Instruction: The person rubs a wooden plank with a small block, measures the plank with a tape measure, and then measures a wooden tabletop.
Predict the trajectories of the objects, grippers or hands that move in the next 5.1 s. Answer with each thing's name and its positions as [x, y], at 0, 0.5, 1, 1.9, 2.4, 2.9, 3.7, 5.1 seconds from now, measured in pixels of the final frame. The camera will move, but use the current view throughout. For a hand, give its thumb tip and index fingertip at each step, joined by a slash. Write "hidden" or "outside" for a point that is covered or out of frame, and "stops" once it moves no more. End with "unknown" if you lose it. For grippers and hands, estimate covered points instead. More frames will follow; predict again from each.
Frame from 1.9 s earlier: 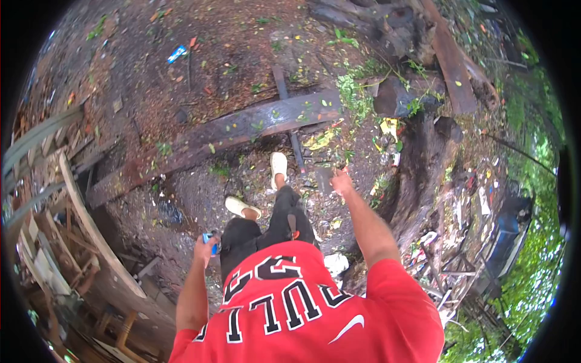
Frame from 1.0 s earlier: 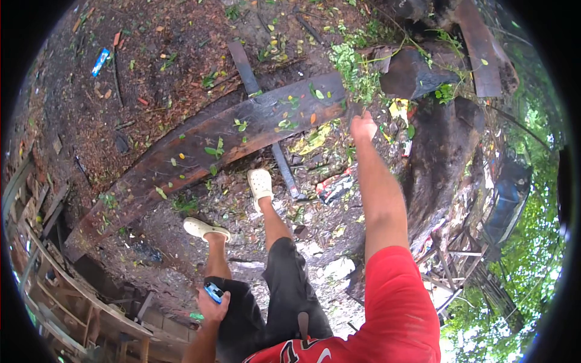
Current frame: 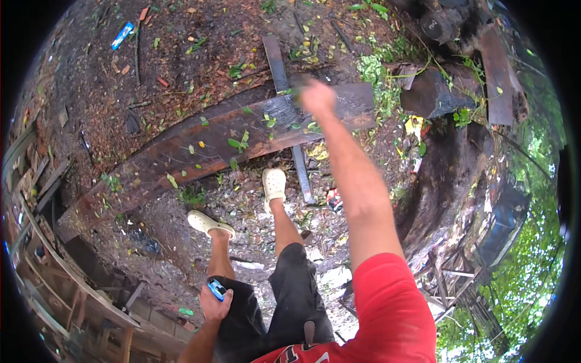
blue tape measure: [216, 289] [215, 291] [213, 291] [203, 294] [202, 293] [199, 292] [210, 284] [207, 292]
flat dark gray scraper block: [299, 84] [337, 119] [295, 110] [336, 125] [153, 188] [181, 173] [276, 144] [211, 149]
left hand: [231, 292]/[211, 286] [229, 293]/[209, 286] [226, 294]/[207, 287] [214, 295]/[197, 288] [213, 295]/[198, 289] [210, 294]/[194, 287] [222, 287]/[205, 281] [218, 293]/[203, 287]
right hand: [306, 90]/[307, 85] [335, 130]/[339, 125] [296, 123]/[294, 121] [331, 130]/[338, 120] [154, 194]/[153, 186] [182, 179]/[181, 173] [282, 152]/[286, 153] [213, 163]/[215, 150]

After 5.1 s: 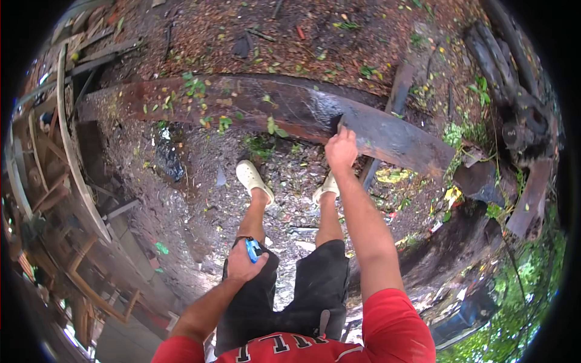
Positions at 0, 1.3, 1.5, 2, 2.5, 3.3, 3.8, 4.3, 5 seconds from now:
blue tape measure: [251, 250] [212, 244] [211, 245] [214, 244] [217, 244] [246, 254] [343, 344] outside [184, 358]
flat dark gray scraper block: [340, 124] [253, 93] [188, 88] [243, 114] [202, 124] [377, 260] [403, 349] outside [466, 299]
left hand: [265, 256]/[247, 243] [221, 247]/[208, 235] [220, 249]/[207, 236] [222, 249]/[210, 236] [226, 250]/[214, 236] [260, 263]/[239, 243] [344, 362]/[351, 322] outside outside/[216, 340]
right hand: [334, 136]/[342, 127] [254, 88]/[255, 88] [189, 93]/[192, 88] [244, 121]/[247, 113] [202, 133]/[204, 127] [382, 267]/[392, 258] [415, 342]/[399, 342] outside [480, 293]/[470, 291]

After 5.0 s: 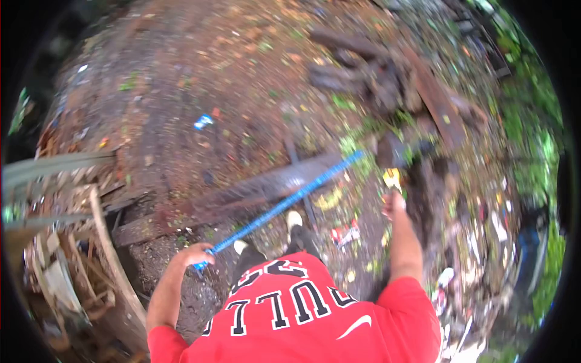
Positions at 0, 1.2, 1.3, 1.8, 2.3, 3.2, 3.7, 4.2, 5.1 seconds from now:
blue tape measure: [201, 262] [210, 215] [204, 215] [178, 220] [174, 222] stops
flat dark gray scraper block: [388, 205] [352, 246] [348, 250] [297, 240] [256, 232] [229, 236] [216, 232] [209, 230] [190, 220]
left hand: [213, 263]/[215, 254] [216, 217]/[217, 211] [210, 218]/[211, 211] [180, 222]/[183, 217] [178, 221]/[179, 220] stops
right hand: [392, 192]/[384, 199] [352, 234]/[346, 237] [349, 237]/[343, 239] [297, 231]/[296, 231] [257, 227]/[256, 227] [229, 234]/[231, 230] [216, 230]/[219, 229] [208, 227]/[212, 227] [189, 220]/[193, 219]

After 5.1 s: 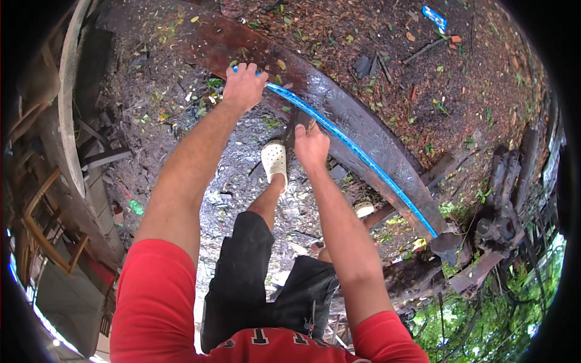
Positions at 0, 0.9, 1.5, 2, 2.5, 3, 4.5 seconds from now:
blue tape measure: [248, 75] [249, 73] [250, 71] [249, 71] [248, 72] [238, 100] [312, 243]
flat dark gray scraper block: [299, 125] [297, 118] [291, 115] [294, 119] [292, 116] [315, 203] [371, 265]
right hand: [301, 126]/[305, 126] [296, 119]/[303, 123] [285, 120]/[293, 122] [292, 124]/[298, 126] [290, 121]/[295, 121] [319, 203]/[323, 201] [381, 267]/[378, 261]

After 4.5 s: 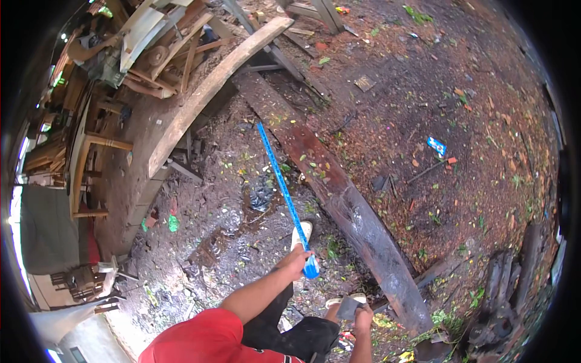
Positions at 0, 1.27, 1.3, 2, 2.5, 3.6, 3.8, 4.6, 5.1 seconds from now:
blue tape measure: [310, 268] [344, 307] [345, 306] [334, 232] [325, 237] [320, 210] [327, 213] [336, 205] [353, 220]
flat dark gray scraper block: [350, 309] [356, 331] [356, 330] [335, 255] [332, 255] [326, 234] [332, 237] [335, 229] [354, 241]
left hand: [310, 253]/[313, 253] [282, 197]/[285, 200] [280, 193]/[284, 196] [279, 293]/[276, 274] [280, 288]/[277, 272] [279, 285]/[275, 272] stops
right hand: [357, 311]/[356, 306] [339, 315]/[345, 299] [340, 315]/[347, 300] [325, 236]/[336, 226] [316, 238]/[327, 234] [312, 213]/[321, 207] [319, 216]/[329, 209] [327, 209]/[335, 200] [348, 224]/[356, 212]

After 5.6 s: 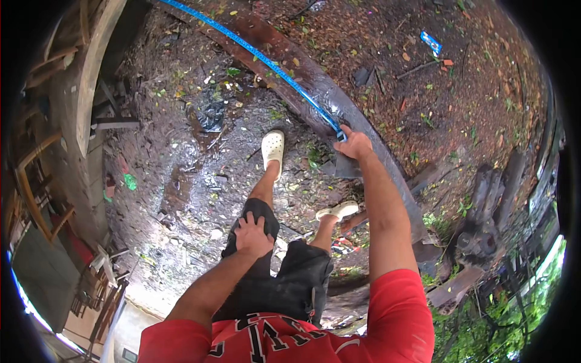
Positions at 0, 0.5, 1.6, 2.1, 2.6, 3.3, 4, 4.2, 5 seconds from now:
blue tape measure: [342, 137] [341, 138] [340, 137] [341, 137] [339, 139] [324, 172] [357, 331] [363, 343] [326, 349]
flat dark gray scraper block: [348, 166] [348, 167] [348, 167] [349, 167] [346, 169] [335, 203] [361, 349] [368, 351] [340, 354]
right hand: [337, 146]/[344, 126] [337, 146]/[343, 125] [336, 147]/[342, 126] [337, 147]/[343, 128] [335, 149]/[341, 129] [321, 181]/[325, 158] [349, 334]/[357, 309] [358, 339]/[368, 318] [324, 354]/[329, 339]

